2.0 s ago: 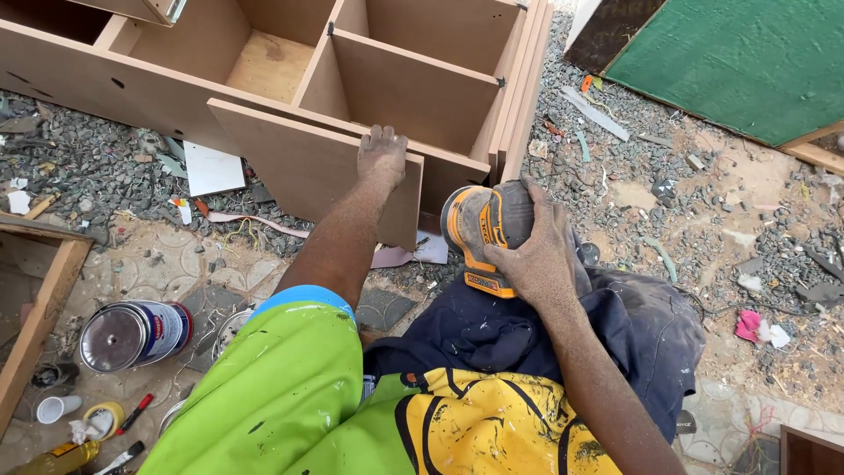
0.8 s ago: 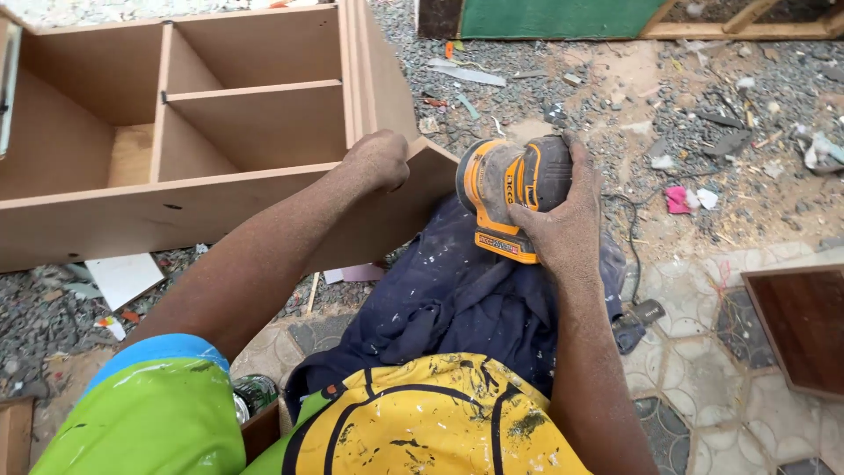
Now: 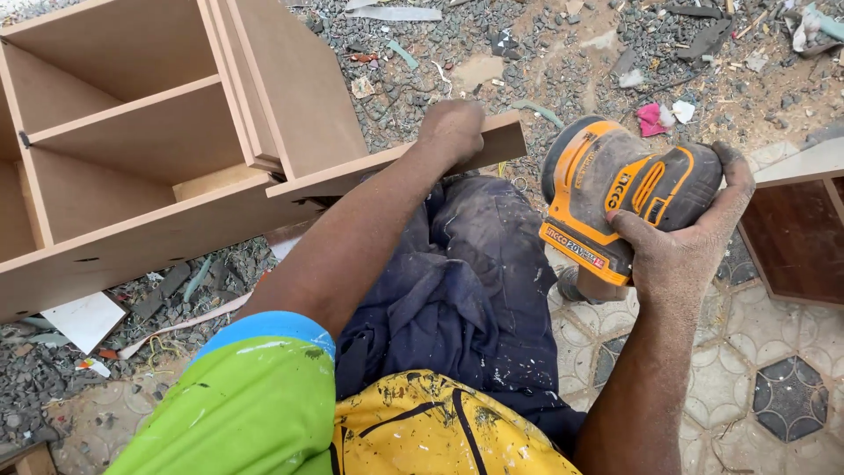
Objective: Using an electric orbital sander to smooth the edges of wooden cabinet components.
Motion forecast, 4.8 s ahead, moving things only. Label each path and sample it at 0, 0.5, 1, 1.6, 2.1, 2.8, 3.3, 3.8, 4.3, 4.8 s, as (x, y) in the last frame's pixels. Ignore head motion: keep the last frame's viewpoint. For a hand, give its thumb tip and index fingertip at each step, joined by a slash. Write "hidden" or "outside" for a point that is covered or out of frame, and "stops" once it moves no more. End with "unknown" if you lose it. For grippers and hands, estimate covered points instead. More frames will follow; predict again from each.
orange and black orbital sander: (622, 195) (607, 204) (608, 190) (622, 179) (581, 186) (645, 181) (611, 170) (520, 160) (608, 164) (496, 167)
brown MDF door panel: (402, 165) (411, 154) (446, 153) (458, 175) stops
left hand: (466, 136)/(465, 134) (435, 145)/(441, 145) (423, 161)/(423, 157) (449, 187)/(446, 177) (440, 190)/(434, 182) (439, 190)/(435, 183) (441, 190)/(435, 184) (440, 192)/(430, 185) (450, 182)/(429, 187) (414, 166)/(401, 177)
right hand: (617, 219)/(723, 149) (603, 219)/(696, 169) (600, 202)/(675, 146) (611, 196)/(688, 134) (580, 201)/(610, 123) (649, 189)/(713, 119) (610, 184)/(664, 105) (525, 183)/(544, 100) (611, 182)/(651, 96) (506, 191)/(502, 114)

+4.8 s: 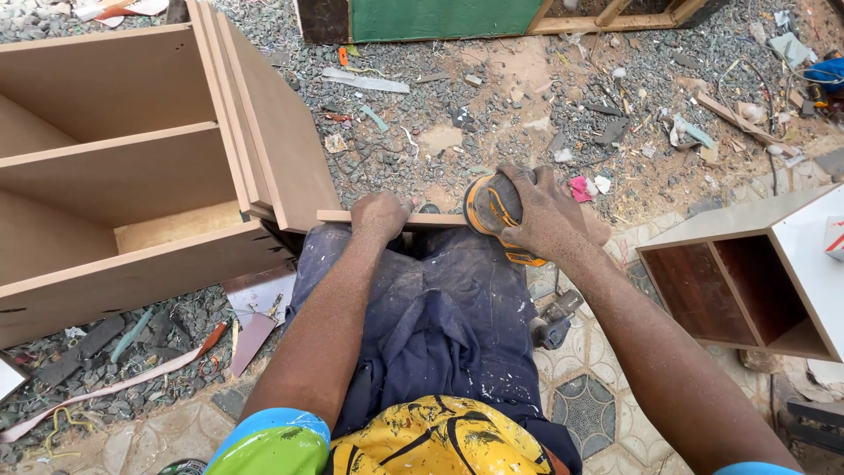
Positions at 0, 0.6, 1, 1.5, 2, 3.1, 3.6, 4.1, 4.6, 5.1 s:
orange and black orbital sander: (498, 211) (437, 206) (469, 213) (333, 214) (370, 206) (399, 193) (587, 211) (600, 181) (545, 153) (409, 147)
brown MDF door panel: (448, 220) (410, 221) (432, 223) (437, 224) (394, 218) (395, 224) (459, 219) (470, 184) (456, 175) (475, 156)
left hand: (410, 206)/(394, 216) (328, 203)/(325, 213) (286, 192)/(328, 203) (280, 192)/(332, 205) (300, 198)/(333, 209) (318, 186)/(316, 196) (392, 217)/(379, 216) (413, 163)/(388, 168) (404, 148)/(402, 154) (334, 86)/(395, 114)
right hand: (508, 232)/(505, 166) (454, 225)/(432, 161) (485, 233)/(473, 167) (356, 229)/(317, 168) (394, 229)/(365, 166) (384, 193)/(376, 140) (570, 196)/(582, 154) (595, 192)/(649, 154) (539, 165)/(588, 132) (404, 173)/(439, 120)

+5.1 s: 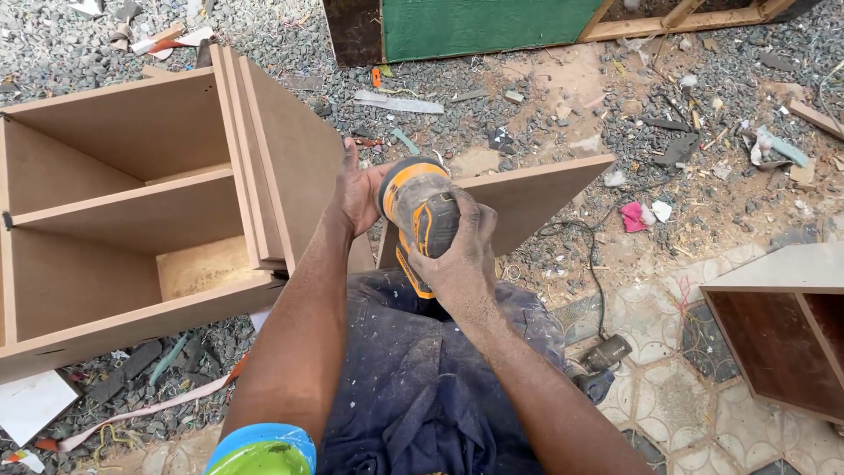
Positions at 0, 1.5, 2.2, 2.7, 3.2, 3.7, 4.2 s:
orange and black orbital sander: (419, 218) (638, 299) (656, 353) (545, 317) (484, 309) (475, 287) (413, 314)
brown MDF door panel: (498, 208) (461, 241) (512, 273) (470, 279) (445, 285) (455, 284) (499, 302)
left hand: (346, 140)/(414, 161) (515, 221)/(511, 222) (438, 278)/(441, 256) (402, 270)/(418, 250) (394, 279)/(406, 276) stops
right hand: (413, 246)/(454, 188) (631, 303)/(698, 288) (655, 378)/(749, 333) (554, 335)/(599, 253) (490, 330)/(510, 244) (484, 308)/(502, 224) (424, 341)/(429, 248)

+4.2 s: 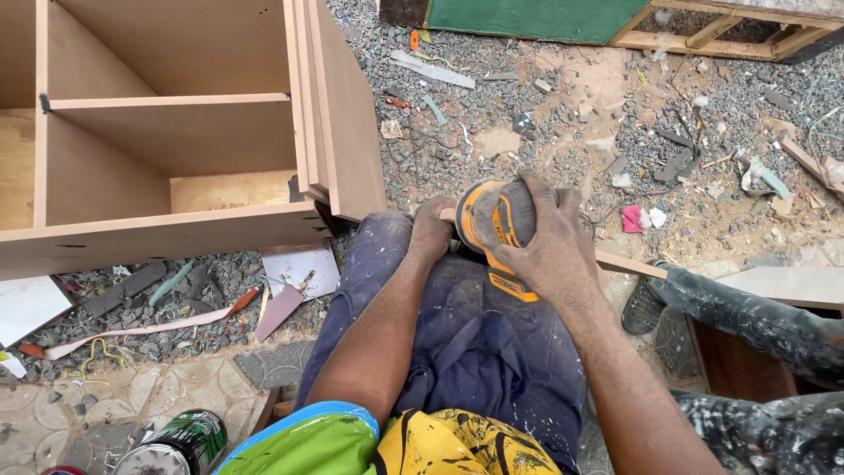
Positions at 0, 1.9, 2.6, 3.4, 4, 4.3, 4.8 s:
orange and black orbital sander: (498, 228) hidden (558, 218) (453, 213) (588, 215) (548, 207) (489, 182)
brown MDF door panel: (547, 251) (462, 217) (479, 221) (507, 229) (512, 228) (515, 210) (548, 195)
left hand: (448, 216)/(460, 217) (423, 206)/(436, 187) (409, 217)/(418, 177) (399, 188)/(408, 192) (418, 159)/(428, 166) (428, 148)/(438, 161) (418, 131)/(453, 162)

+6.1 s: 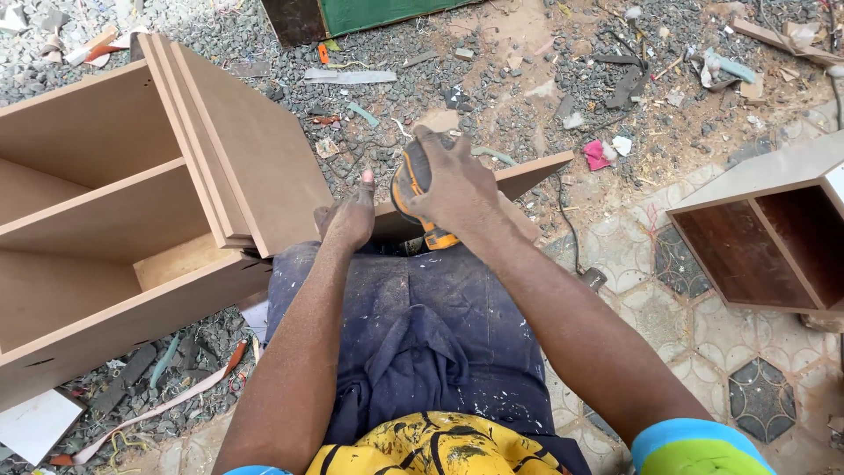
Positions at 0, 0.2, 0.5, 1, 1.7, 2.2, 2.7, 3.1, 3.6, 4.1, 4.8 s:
orange and black orbital sander: (419, 187) (425, 191) (535, 194) (569, 215) (462, 221) (589, 233) (549, 225) (431, 237) (332, 246) (460, 212) (405, 214)
brown MDF door panel: (455, 201) (453, 220) (446, 228) (452, 228) (423, 240) (447, 237) (440, 241) (394, 250) (396, 254) (407, 243) (378, 224)
left hand: (366, 176)/(366, 194) (389, 210)/(376, 225) (435, 233)/(419, 233) (434, 208)/(421, 224) (396, 203)/(398, 207) (421, 229)/(417, 236) (401, 199)/(409, 221) (292, 185)/(312, 204) (269, 207)/(286, 217) (305, 251)/(299, 248) (320, 176)/(315, 182)
right hand: (421, 198)/(424, 132) (427, 199)/(433, 135) (538, 205)/(557, 125) (574, 232)/(595, 165) (471, 253)/(451, 189) (591, 253)/(619, 181) (554, 241)/(561, 168) (413, 235)/(398, 170) (312, 246)/(298, 186) (436, 198)/(425, 181) (389, 199)/(372, 185)

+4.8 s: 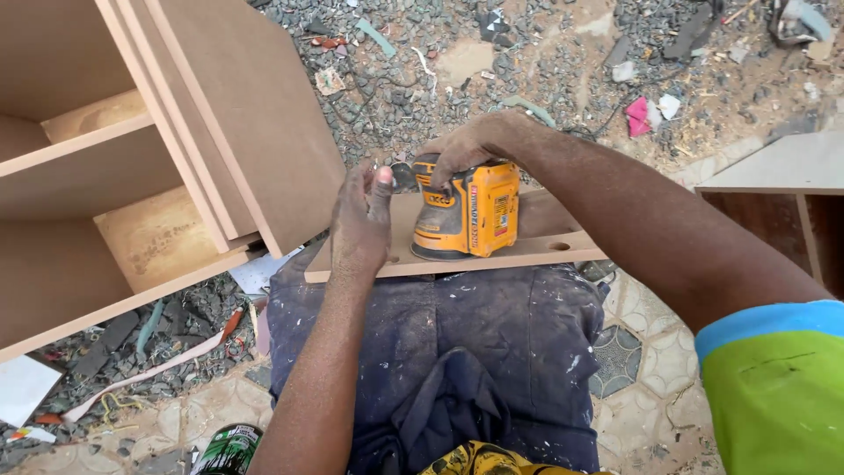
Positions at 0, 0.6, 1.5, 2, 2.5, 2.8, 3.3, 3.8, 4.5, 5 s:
orange and black orbital sander: (464, 208) (729, 253) (637, 266) (420, 259) (475, 270) (556, 252) (562, 182) (508, 173) (676, 142) (450, 179)
brown MDF door panel: (455, 251) (487, 243) (505, 266) (515, 277) (437, 257) (478, 232) (470, 164) (502, 150) (518, 167) (531, 173)
left hand: (381, 171)/(367, 168) (513, 257)/(512, 242) (445, 253)/(426, 248) (286, 213)/(302, 205) (405, 257)/(400, 229) (417, 197)/(405, 194) (410, 110)/(418, 110) (460, 66)/(448, 116) (442, 70)/(447, 124) (391, 43)/(444, 115)
right hand: (450, 193)/(425, 164) (716, 246)/(709, 177) (634, 267)/(653, 188) (395, 267)/(378, 179) (481, 283)/(473, 183) (552, 282)/(599, 187) (558, 185)/(650, 167) (519, 175)/(559, 202) (670, 145)/(760, 130) (432, 212)/(482, 157)

